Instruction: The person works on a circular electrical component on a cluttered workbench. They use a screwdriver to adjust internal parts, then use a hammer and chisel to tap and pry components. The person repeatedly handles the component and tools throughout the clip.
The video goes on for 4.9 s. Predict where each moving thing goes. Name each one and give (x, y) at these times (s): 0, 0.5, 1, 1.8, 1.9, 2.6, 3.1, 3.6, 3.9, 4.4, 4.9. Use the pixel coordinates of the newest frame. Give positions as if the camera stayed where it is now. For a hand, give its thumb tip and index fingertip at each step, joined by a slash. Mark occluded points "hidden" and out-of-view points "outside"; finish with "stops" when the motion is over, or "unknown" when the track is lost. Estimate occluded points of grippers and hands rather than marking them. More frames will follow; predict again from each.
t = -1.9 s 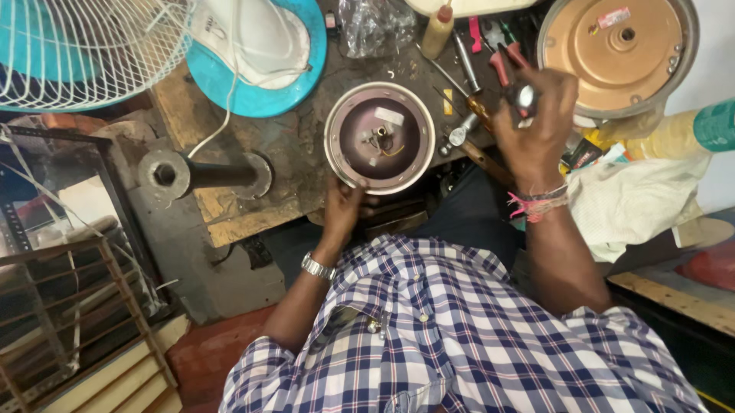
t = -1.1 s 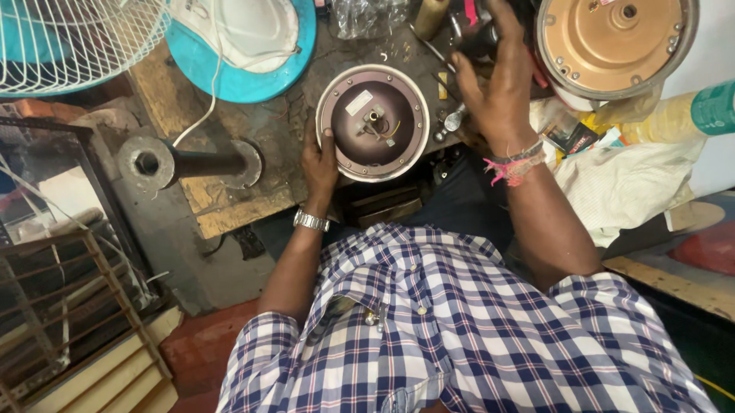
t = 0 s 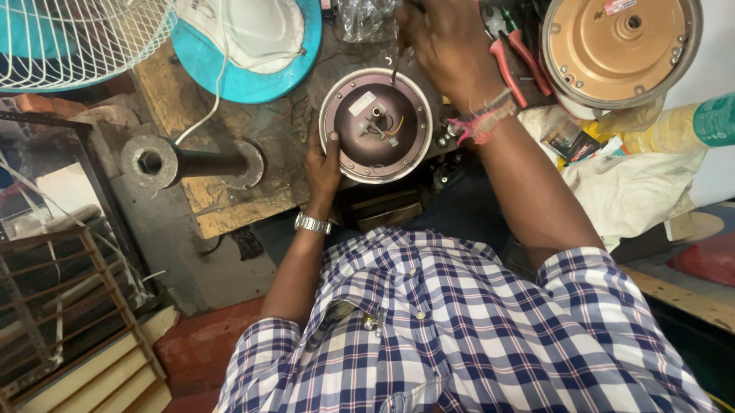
large black-handled screwdriver: (404, 34) (397, 32) (398, 28) (413, 35) (419, 36) (449, 65) (437, 58) (432, 55) (432, 51) (415, 36) (433, 47)
right hand: (400, 12)/(404, 7) outside outside (395, 0)/(390, 9) outside/(404, 13) (472, 21)/(458, 33) (462, 13)/(446, 20) (450, 8)/(431, 23) (450, 3)/(434, 17) outside outside/(441, 13)

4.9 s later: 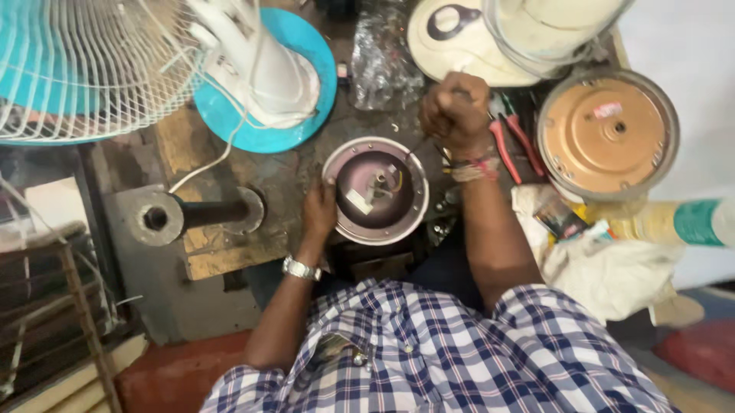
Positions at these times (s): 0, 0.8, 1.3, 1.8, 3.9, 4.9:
large black-handled screwdriver: (436, 128) (518, 181) (491, 173) (496, 171) hidden (493, 175)
left hand: (328, 175)/(317, 159) (330, 186)/(324, 171) (332, 185)/(325, 172) (345, 199)/(319, 177) (359, 201)/(360, 169) (361, 202)/(358, 170)
right hand: (446, 88)/(446, 100) (539, 197)/(553, 192) (500, 201)/(501, 193) (506, 204)/(506, 194) (465, 143)/(466, 132) (416, 199)/(415, 196)

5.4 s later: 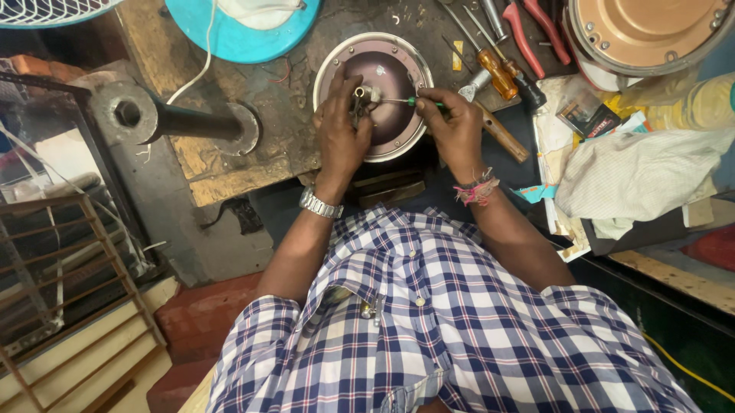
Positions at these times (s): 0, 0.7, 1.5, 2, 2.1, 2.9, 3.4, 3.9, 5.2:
small green screwdriver: (413, 101) (408, 102) (410, 101) (405, 100) (405, 101) (404, 111) stops
left hand: (364, 117)/(355, 77) (360, 111)/(349, 75) (361, 105)/(351, 75) (359, 107)/(345, 77) (361, 104)/(346, 79) (367, 109)/(348, 80) (385, 129)/(372, 99) (373, 123)/(353, 115) (377, 107)/(363, 76)
right hand: (421, 99)/(421, 93) (411, 107)/(407, 94) (420, 96)/(421, 71) (410, 105)/(415, 75) (407, 104)/(411, 81) (408, 117)/(410, 99) (408, 119)/(406, 105) (414, 110)/(411, 103) (408, 119)/(408, 109)

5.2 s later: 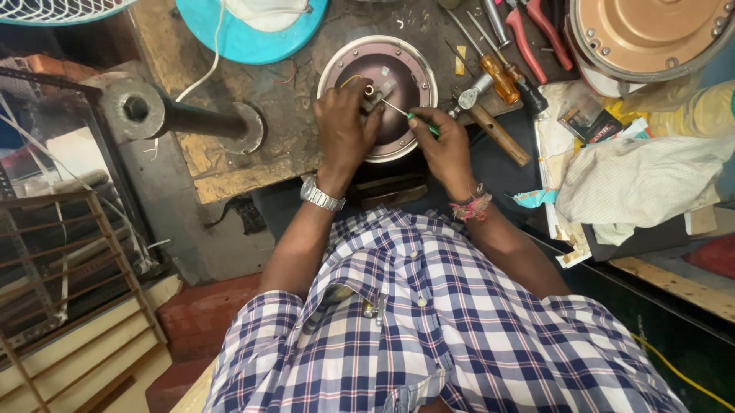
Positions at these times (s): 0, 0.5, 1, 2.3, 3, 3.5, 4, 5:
round purple fan motor housing: (378, 99) (377, 97) (377, 97) (380, 95) (387, 85) stops
small green screwdriver: (411, 116) (409, 119) (407, 121) (411, 116) (427, 91) (426, 90) (425, 92) (426, 97)
small grey connector with wires: (376, 100) (375, 98) (375, 98) (382, 93) (389, 74) (387, 74) (384, 78) (391, 80)
left hand: (381, 109)/(368, 79) (381, 107)/(368, 79) (381, 106)/(368, 79) (383, 104)/(372, 76) (394, 87)/(379, 59) (393, 84)/(375, 56) (392, 85)/(377, 60) (396, 92)/(384, 66)
right hand: (411, 122)/(412, 111) (409, 122)/(407, 115) (412, 120)/(404, 131) (419, 113)/(416, 118) (431, 98)/(444, 80) (432, 97)/(439, 79) (433, 92)/(442, 70) (441, 94)/(437, 83)

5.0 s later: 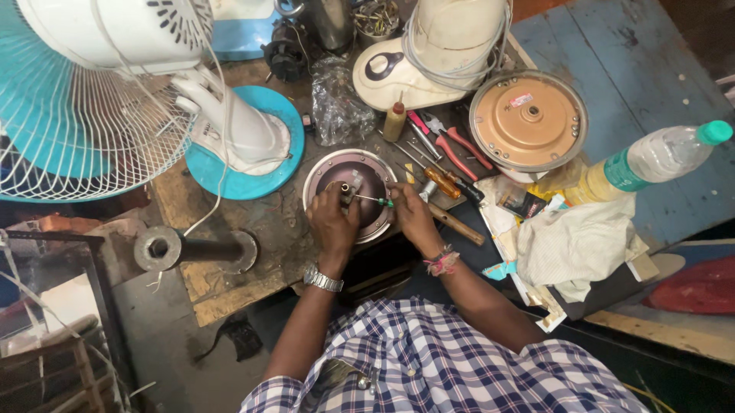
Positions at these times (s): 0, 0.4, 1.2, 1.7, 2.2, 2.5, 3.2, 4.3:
small green screwdriver: (381, 201) (381, 204) (382, 203) (382, 206) (385, 202) (383, 207) (374, 202) (439, 147)
small grey connector with wires: (350, 193) (352, 194) (352, 192) (353, 195) (353, 194) (352, 196) (359, 192) (279, 213)
left hand: (356, 200)/(343, 184) (357, 202)/(345, 186) (357, 200)/(344, 186) (357, 203)/(346, 188) (357, 201)/(347, 187) (357, 202)/(347, 186) (359, 202)/(351, 184) (293, 227)/(267, 215)
right hand: (391, 197)/(387, 190) (391, 198)/(390, 188) (393, 195)/(389, 191) (392, 201)/(390, 191) (389, 205)/(384, 200) (392, 202)/(386, 197) (386, 206)/(385, 195) (449, 167)/(445, 154)

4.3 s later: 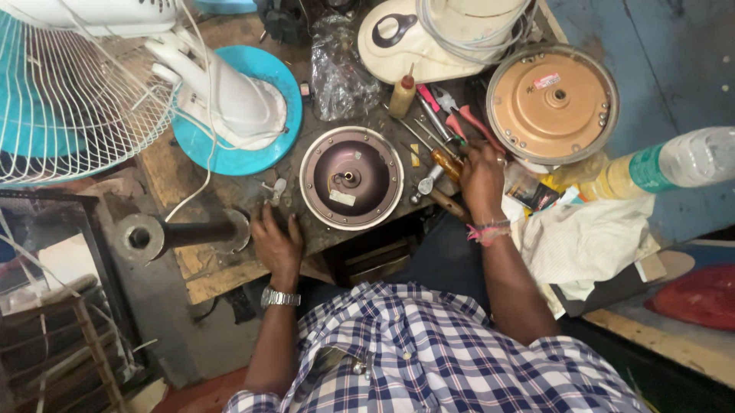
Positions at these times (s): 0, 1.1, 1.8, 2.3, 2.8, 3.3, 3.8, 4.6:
small green screwdriver: (457, 140) (462, 161) stops
white cloth rag: (586, 241) (586, 241) (586, 241) (586, 241) (586, 241) (586, 241) (586, 241) (586, 260)
left hand: (292, 216)/(265, 202) (290, 216)/(270, 205) (291, 222)/(269, 211) (291, 221)/(270, 211) (291, 222)/(269, 212) (290, 222)/(267, 212) (290, 223)/(267, 210) (291, 231)/(270, 219)
right hand: (466, 161)/(463, 147) (450, 276)/(450, 260) (448, 277)/(449, 263) (508, 74)/(542, 35) outside outside (511, 70)/(535, 50) (539, 273)/(552, 259)

